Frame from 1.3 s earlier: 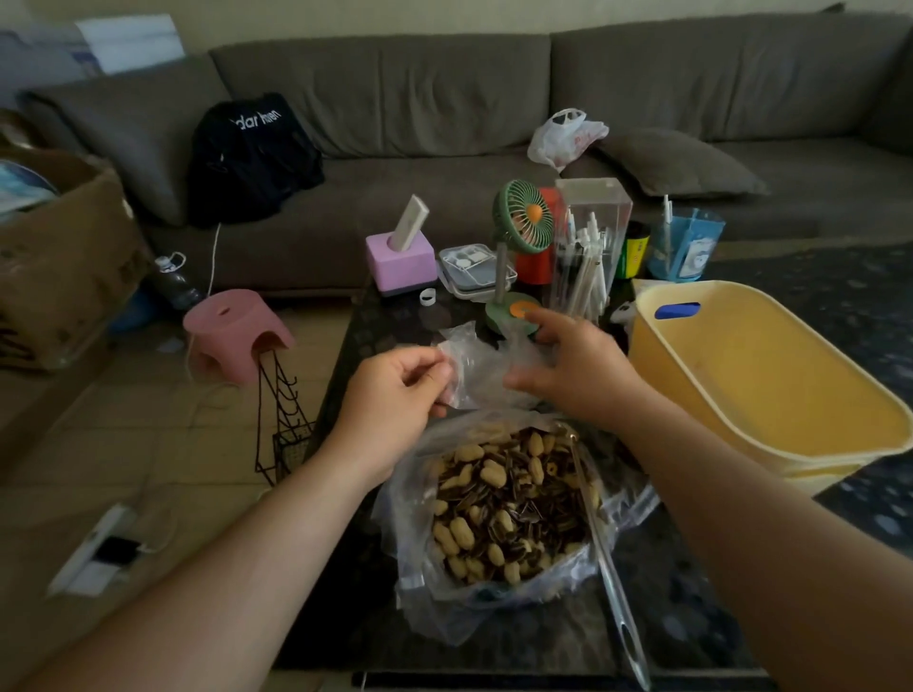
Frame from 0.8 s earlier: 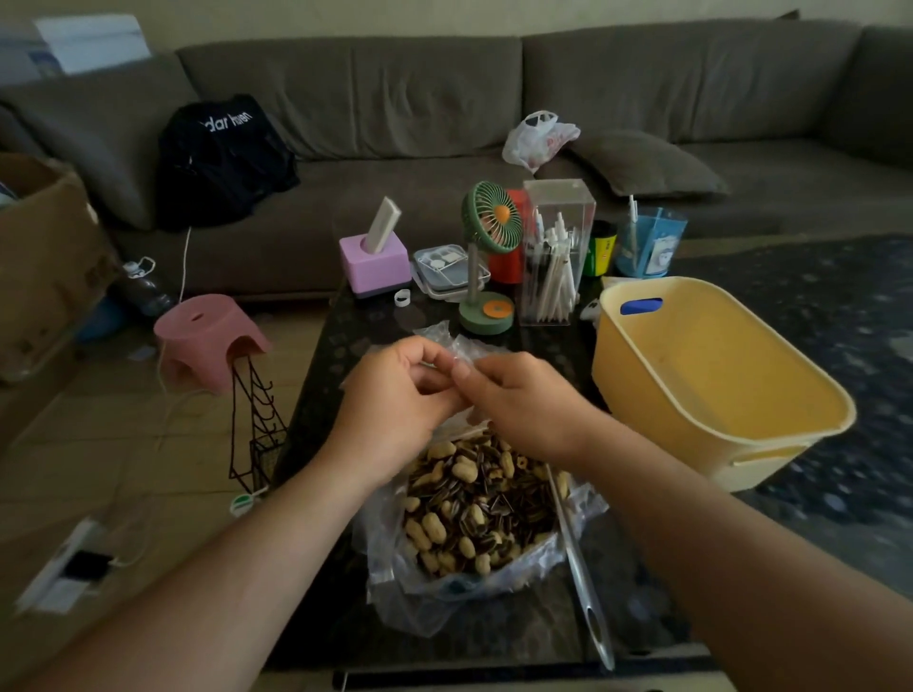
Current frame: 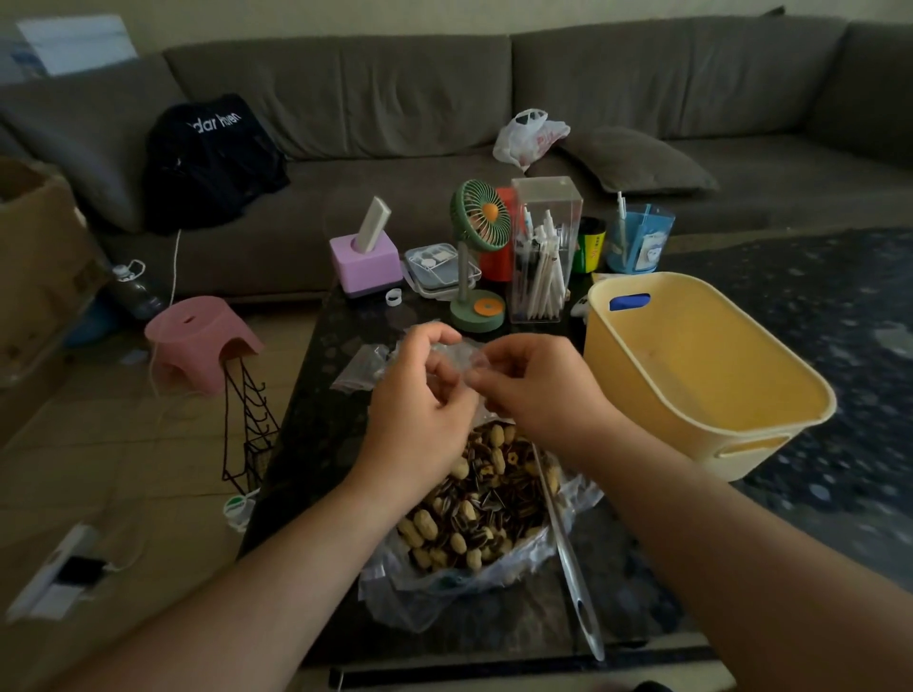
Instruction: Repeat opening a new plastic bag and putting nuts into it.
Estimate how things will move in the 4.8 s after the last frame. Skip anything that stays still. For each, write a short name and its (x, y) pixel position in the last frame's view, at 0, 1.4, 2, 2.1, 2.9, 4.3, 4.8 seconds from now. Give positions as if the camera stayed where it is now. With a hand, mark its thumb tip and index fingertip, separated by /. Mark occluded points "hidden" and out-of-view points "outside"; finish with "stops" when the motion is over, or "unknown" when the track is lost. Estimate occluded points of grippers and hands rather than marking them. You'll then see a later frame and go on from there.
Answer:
small clear zip bag: (461, 368) (462, 388) (460, 415) (459, 415) (467, 518) (451, 427) (423, 417)
long metal spoon: (559, 534) (559, 534) (559, 534) (559, 534) (553, 541) (541, 398) (571, 409)
large plastic bag of nuts and seeds: (474, 507) (474, 507) (474, 507) (474, 507) (470, 506) (455, 489) (452, 486)
left hand: (471, 377)/(465, 336) (502, 437)/(464, 342) (498, 449)/(482, 374) (500, 448)/(482, 375) (483, 548)/(494, 513) (478, 470)/(477, 401) (455, 408)/(454, 422)
right hand: (466, 370)/(471, 365) (480, 372)/(476, 394) (460, 408)/(485, 423) (469, 406)/(492, 421) (548, 520)/(521, 513) (512, 407)/(506, 427) (552, 403)/(540, 422)

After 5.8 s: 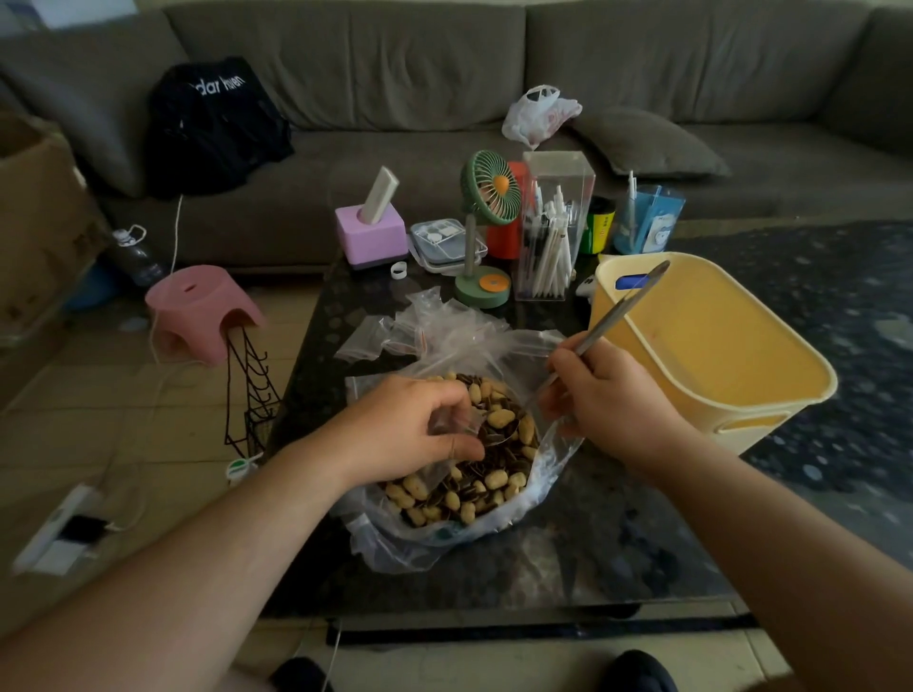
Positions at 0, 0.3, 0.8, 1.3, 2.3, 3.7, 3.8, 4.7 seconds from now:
small clear zip bag: (451, 425) (450, 422) (456, 423) (459, 435) (463, 440) (471, 404) (469, 401) (460, 393)
long metal spoon: (578, 350) (584, 351) (614, 326) (599, 335) (591, 346) (537, 314) (530, 315) (544, 327)
left hand: (489, 448)/(469, 426) (487, 432)/(467, 423) (492, 427)/(486, 416) (483, 448)/(463, 427) (498, 478)/(471, 444) (500, 427)/(480, 323) (497, 423)/(475, 319) (487, 403)/(461, 308)
right hand: (556, 344)/(543, 362) (562, 345)/(549, 359) (590, 322)/(578, 340) (575, 330)/(563, 346) (570, 339)/(558, 352) (515, 320)/(517, 324) (512, 320)/(513, 325) (518, 334)/(512, 333)

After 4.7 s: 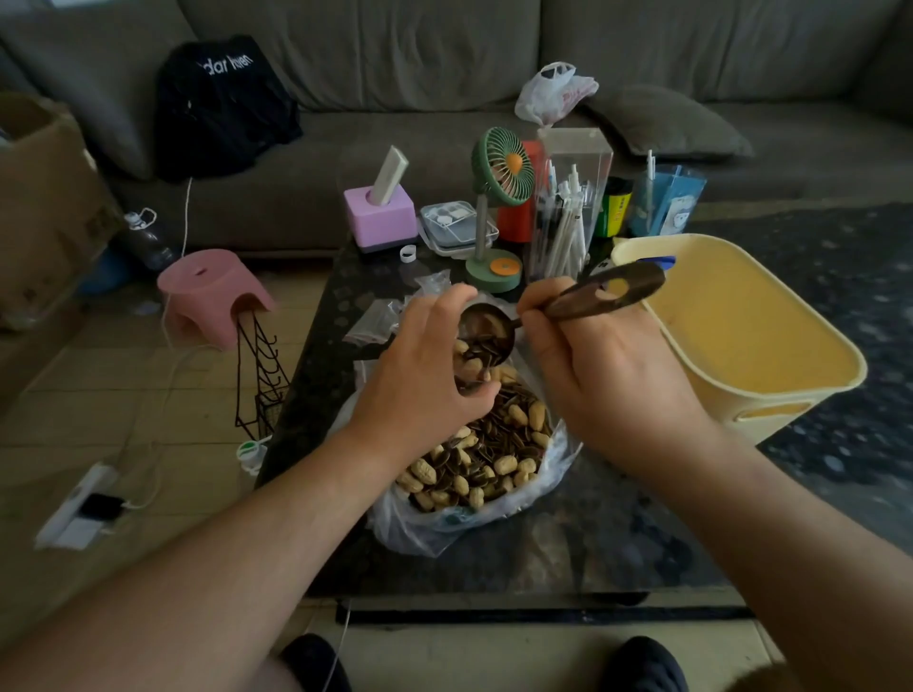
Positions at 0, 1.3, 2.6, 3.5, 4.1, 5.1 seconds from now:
small clear zip bag: (469, 377) hidden (451, 388) (460, 399) (451, 388) (439, 383)
long metal spoon: (559, 307) (592, 320) (572, 335) (575, 299) (605, 287) (566, 321)
left hand: (497, 388)/(471, 289) (475, 390)/(483, 395) (454, 382)/(461, 379) (462, 375)/(474, 369) (445, 355)/(454, 351) (434, 352)/(443, 353)
right hand: (530, 316)/(524, 315) (570, 322)/(568, 334) (548, 332)/(541, 350) (548, 307)/(537, 318) (569, 290)/(556, 292) (542, 321)/(539, 342)

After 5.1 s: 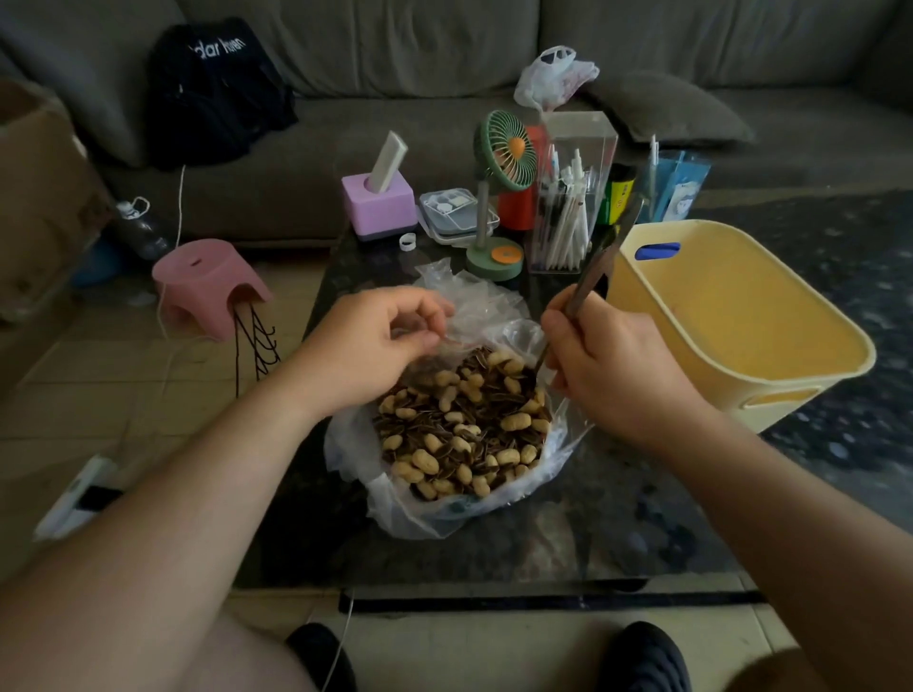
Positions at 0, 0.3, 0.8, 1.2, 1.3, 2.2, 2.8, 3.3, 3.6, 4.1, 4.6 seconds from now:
small clear zip bag: (444, 371) (452, 382) (437, 394) (445, 394) (446, 392) (440, 384) (440, 387) (443, 385) (476, 394) (496, 397) (503, 351)
long metal spoon: (573, 307) (581, 290) (593, 247) (536, 283) (533, 285) (584, 294) (527, 377) (536, 439) (548, 493) stops
large plastic bag of nuts and seeds: (461, 424) (461, 424) (461, 424) (461, 424) (461, 424) (461, 424) (461, 424) (470, 426) (510, 449) (521, 454) (521, 454)
left hand: (437, 341)/(447, 341) (444, 365)/(456, 361) (443, 376)/(452, 376) (437, 378)/(450, 375) (437, 374)/(449, 367) (424, 367)/(434, 363) (425, 370)/(431, 369) (431, 363)/(435, 366) (465, 368)/(477, 373) (479, 386)/(488, 379) (478, 333)/(474, 295)
right hand: (548, 308)/(545, 329) (562, 287)/(556, 309) (563, 250)/(550, 263) (514, 292)/(504, 301) (513, 298)/(502, 305) (554, 298)/(542, 304) (529, 376)/(505, 365) (550, 427)/(505, 345) (628, 512)/(557, 369) (517, 383)/(522, 380) (544, 323)/(547, 331)

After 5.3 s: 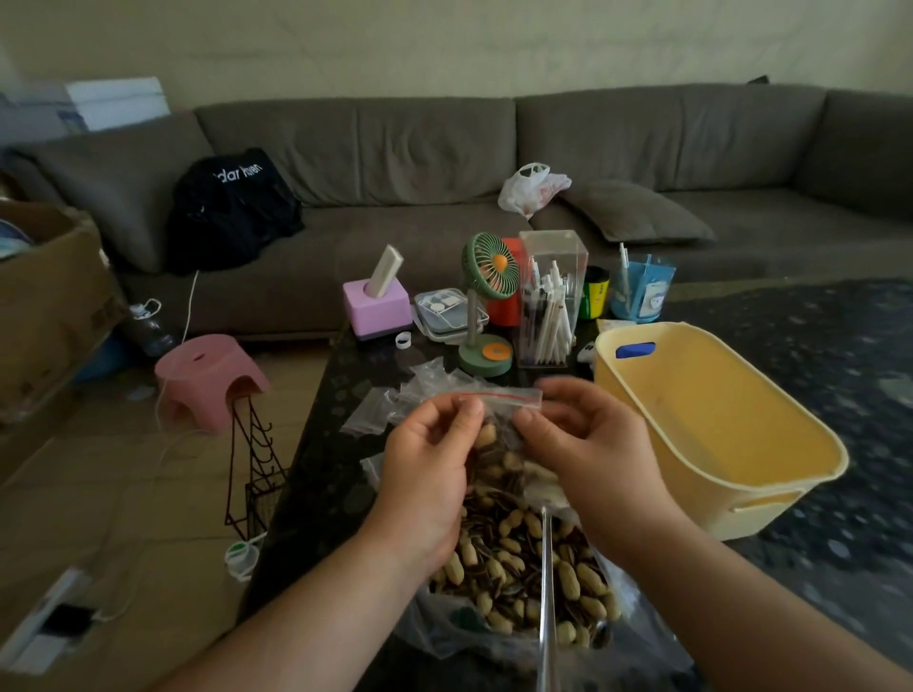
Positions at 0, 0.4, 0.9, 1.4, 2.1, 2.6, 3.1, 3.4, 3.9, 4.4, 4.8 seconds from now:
small clear zip bag: (498, 435) (498, 438) (498, 439) (501, 445) (502, 448) (505, 450) (502, 453) (500, 457) (606, 399) (738, 407) (736, 491)
left hand: (474, 405)/(486, 403) (472, 403)/(484, 401) (475, 405)/(490, 401) (481, 410)/(498, 406) (492, 416)/(503, 415) (489, 412)/(500, 411) (488, 416)/(492, 417) (484, 419)/(497, 423) (575, 350)/(583, 352) (661, 410)/(641, 400) (670, 425)/(661, 411)
right hand: (520, 419)/(529, 393) (530, 411)/(523, 418) (522, 409)/(514, 417) (507, 416)/(507, 408) (505, 420)/(499, 427) (511, 421)/(508, 429) (526, 428)/(520, 427) (526, 423)/(516, 412) (600, 357)/(605, 363) (708, 370)/(703, 368) (713, 418)/(681, 379)

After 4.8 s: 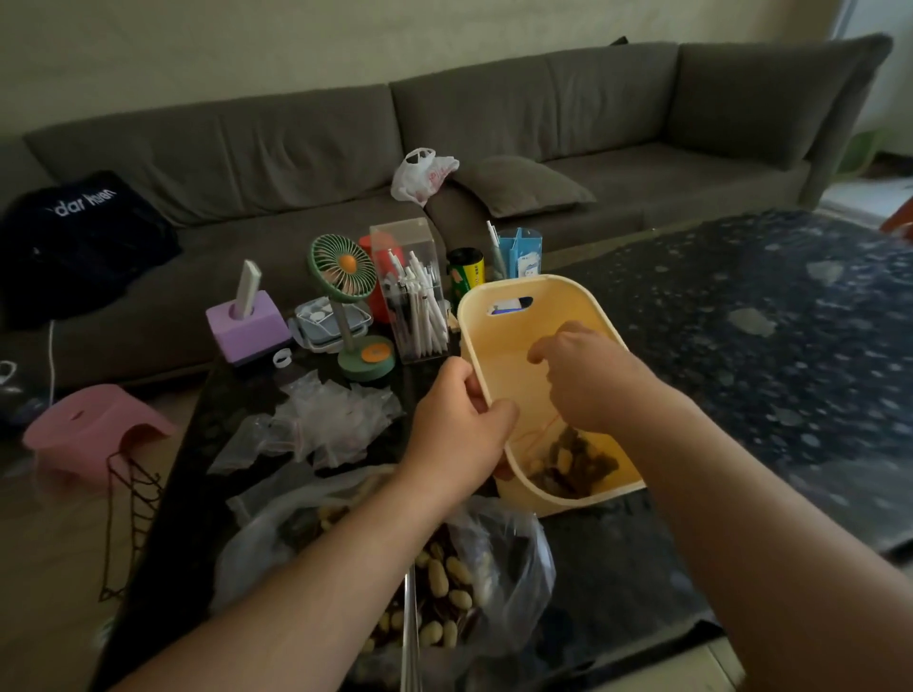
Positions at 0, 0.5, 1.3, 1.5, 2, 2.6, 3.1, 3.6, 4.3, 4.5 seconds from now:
small clear zip bag: hidden hidden hidden hidden hidden hidden hidden (327, 432) (298, 460) (298, 450)
large plastic bag of nuts and seeds: (399, 578) (399, 578) (376, 549) (353, 557) (352, 529) (337, 578) stops
left hand: (506, 404)/(493, 393) (411, 407)/(411, 417) (327, 607)/(335, 530) (344, 643)/(332, 594) (299, 610)/(308, 607) (283, 420)/(293, 414) (291, 432)/(282, 439) (241, 501)/(302, 488) (299, 462)/(282, 460) (319, 471)/(286, 460)
right hand: (554, 386)/(525, 352) (395, 427)/(374, 421) (431, 485)/(398, 466) (397, 527)/(392, 523) (454, 542)/(434, 555) (355, 529)/(350, 533) (340, 480)/(325, 471) (318, 447)/(323, 453) (288, 455)/(306, 436) (301, 454)/(300, 469)

